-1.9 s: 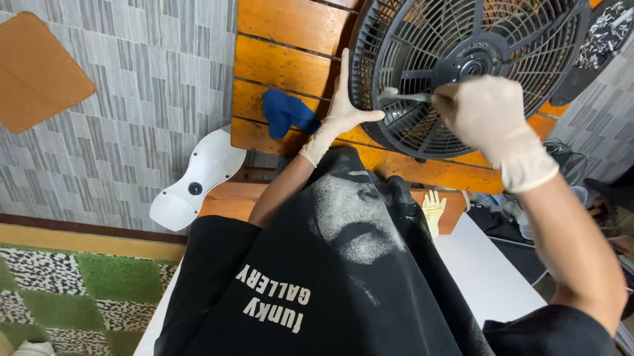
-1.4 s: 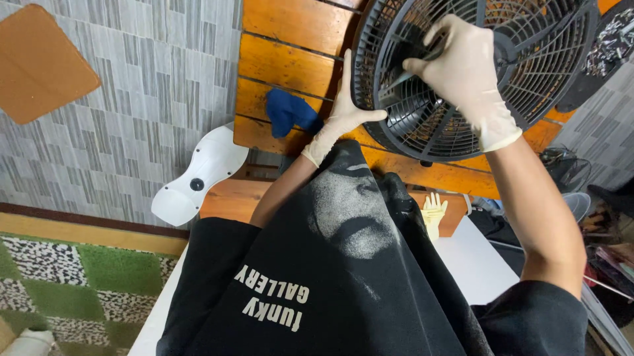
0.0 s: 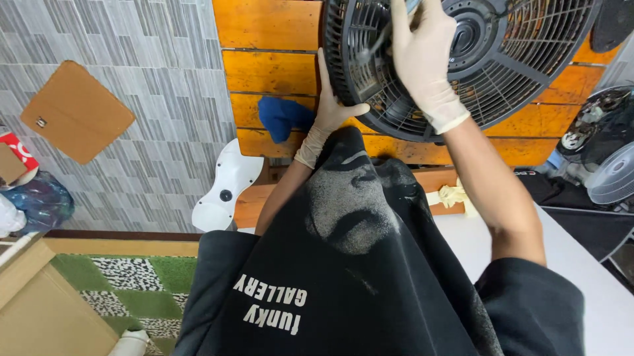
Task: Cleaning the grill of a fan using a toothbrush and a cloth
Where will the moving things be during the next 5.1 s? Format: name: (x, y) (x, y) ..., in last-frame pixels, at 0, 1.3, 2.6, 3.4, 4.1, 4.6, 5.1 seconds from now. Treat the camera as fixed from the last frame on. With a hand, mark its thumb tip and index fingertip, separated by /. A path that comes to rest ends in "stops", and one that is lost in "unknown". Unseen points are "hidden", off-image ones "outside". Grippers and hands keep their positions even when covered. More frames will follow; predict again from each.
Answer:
gray-blue toothbrush: (386, 32) (381, 120) (388, 121) (383, 124) (406, 117) (286, 122) (322, 125)
left hand: (369, 102)/(319, 49) (370, 101)/(320, 40) (371, 103)/(318, 40) (370, 104)/(317, 41) (309, 88)/(279, 64) (195, 65)/(223, 27) (221, 32)/outside
right hand: outside/(402, 14) (376, 132)/(380, 126) (392, 125)/(392, 127) (382, 139)/(387, 139) (453, 119)/(430, 124) (299, 154)/(292, 142) (326, 157)/(317, 149)

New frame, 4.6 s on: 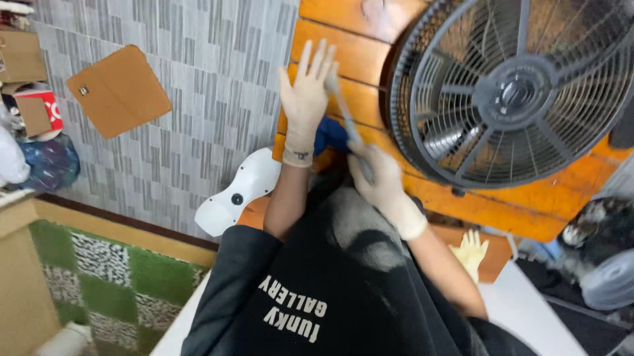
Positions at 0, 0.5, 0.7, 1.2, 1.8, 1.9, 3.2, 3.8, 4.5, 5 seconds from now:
gray-blue toothbrush: (351, 127) (378, 139) (375, 168) (446, 144) (429, 154) (433, 149) (431, 148) (404, 146) (416, 142) (416, 108)
left hand: (277, 65)/(309, 43) (311, 44)/(350, 29) (287, 45)/(332, 13) (418, 104)/(385, 68) (425, 144)/(380, 76) (425, 142)/(380, 75) (411, 142)/(376, 82) (412, 141)/(376, 82) (414, 140)/(376, 79) (410, 127)/(378, 80)
right hand: (353, 158)/(351, 145) (374, 168)/(368, 159) (375, 186)/(371, 186) (441, 161)/(440, 145) (427, 158)/(424, 159) (437, 155)/(428, 155) (430, 153)/(426, 154) (401, 151)/(401, 160) (410, 141)/(407, 145) (411, 109)/(413, 99)

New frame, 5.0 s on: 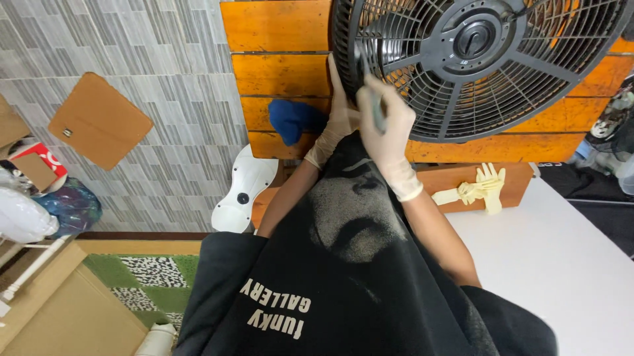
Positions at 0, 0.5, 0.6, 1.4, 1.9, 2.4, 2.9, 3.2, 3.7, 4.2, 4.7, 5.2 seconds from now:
gray-blue toothbrush: (372, 91) (375, 112) (370, 98) (368, 84) (386, 126) (391, 121) (399, 110) (381, 131) (389, 126) (388, 134) (369, 137) (373, 138)
left hand: (379, 101)/(329, 56) (377, 99)/(328, 59) (366, 92)/(341, 59) (334, 77)/(341, 54) (385, 112)/(328, 59) stops
right hand: (368, 94)/(367, 81) (370, 110)/(370, 108) (364, 103)/(365, 92) (364, 87)/(362, 86) (381, 132)/(376, 125) (384, 125)/(385, 128) (405, 107)/(390, 110) (377, 132)/(370, 128) (388, 131)/(380, 122) (390, 135)/(378, 133) (359, 141)/(359, 134) (366, 142)/(367, 129)

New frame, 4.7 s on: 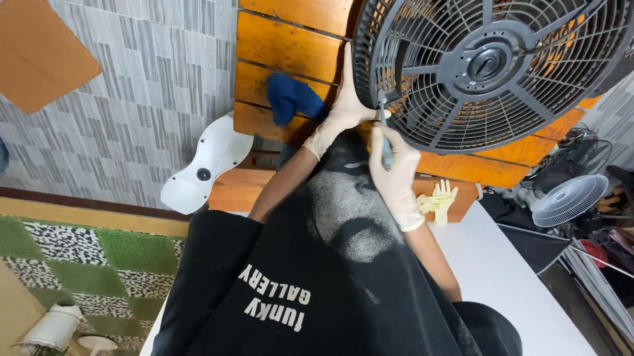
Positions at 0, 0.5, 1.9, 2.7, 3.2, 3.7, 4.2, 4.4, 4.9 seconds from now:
gray-blue toothbrush: (384, 131) (386, 132) (428, 138) (346, 145) (427, 123) (422, 138) (407, 129) stops
blue cloth: (291, 97) (291, 97) (291, 97) (313, 86) (307, 61) stops
left hand: (391, 110)/(345, 43) (393, 111)/(347, 45) (385, 109)/(353, 51) (308, 60)/(301, 64) (398, 113)/(342, 50) (412, 129)/(356, 63) (404, 126)/(353, 62) (403, 128)/(353, 61) (410, 111)/(350, 60)
right hand: (375, 132)/(374, 126) (378, 135)/(381, 122) (439, 153)/(431, 131) (340, 144)/(335, 123) (422, 133)/(418, 119) (419, 141)/(407, 135) (416, 128)/(407, 119) (409, 126)/(398, 128) (404, 131)/(397, 133)

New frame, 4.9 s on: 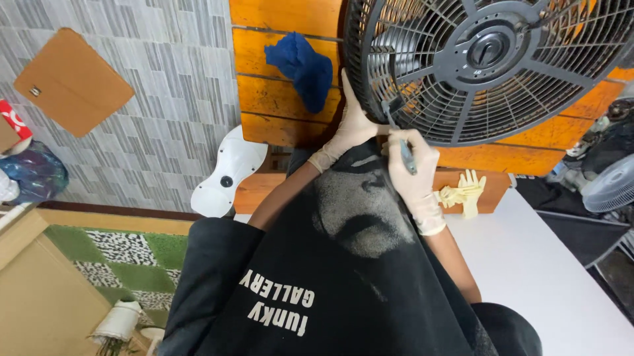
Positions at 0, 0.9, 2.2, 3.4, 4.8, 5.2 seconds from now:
gray-blue toothbrush: (398, 136) (403, 140) (386, 118) (382, 113) (390, 95) (419, 96)
left hand: (402, 113)/(343, 65) (401, 126)/(340, 69) (403, 126)/(346, 64) (401, 128)/(357, 71) (395, 123)/(340, 67) (398, 131)/(341, 63)
right hand: (398, 135)/(390, 137) (404, 145)/(392, 141) (382, 118)/(381, 107) (373, 111)/(373, 108) (384, 86)/(382, 89) (422, 86)/(418, 86)

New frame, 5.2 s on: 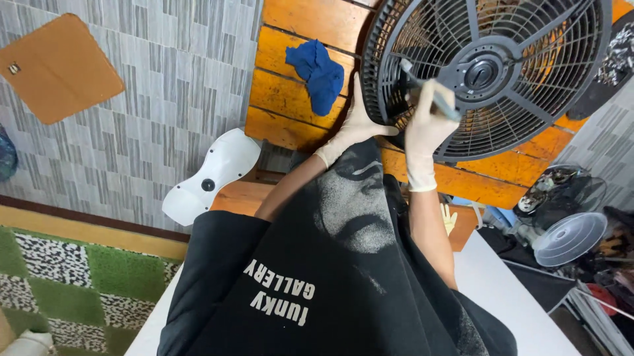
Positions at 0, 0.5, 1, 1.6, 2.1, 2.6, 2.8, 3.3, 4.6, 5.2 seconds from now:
gray-blue toothbrush: (430, 91) (411, 87) (408, 92) (389, 108) (409, 97) (419, 113) (403, 122) (410, 130) (400, 122) (511, 191)
left hand: (401, 132)/(356, 70) (397, 135)/(352, 72) (393, 134)/(352, 71) (383, 128)/(365, 68) (391, 113)/(370, 68) (399, 127)/(355, 66) (405, 125)/(357, 64) (398, 128)/(352, 68) (368, 88)/(388, 78) (405, 118)/(364, 66)
right hand: (435, 81)/(430, 83) (405, 79)/(407, 76) (404, 90)/(405, 82) (381, 114)/(380, 103) (403, 104)/(400, 93) (414, 125)/(411, 121) (399, 134)/(395, 131) (405, 130)/(395, 133) (395, 133)/(392, 135) (516, 205)/(512, 190)

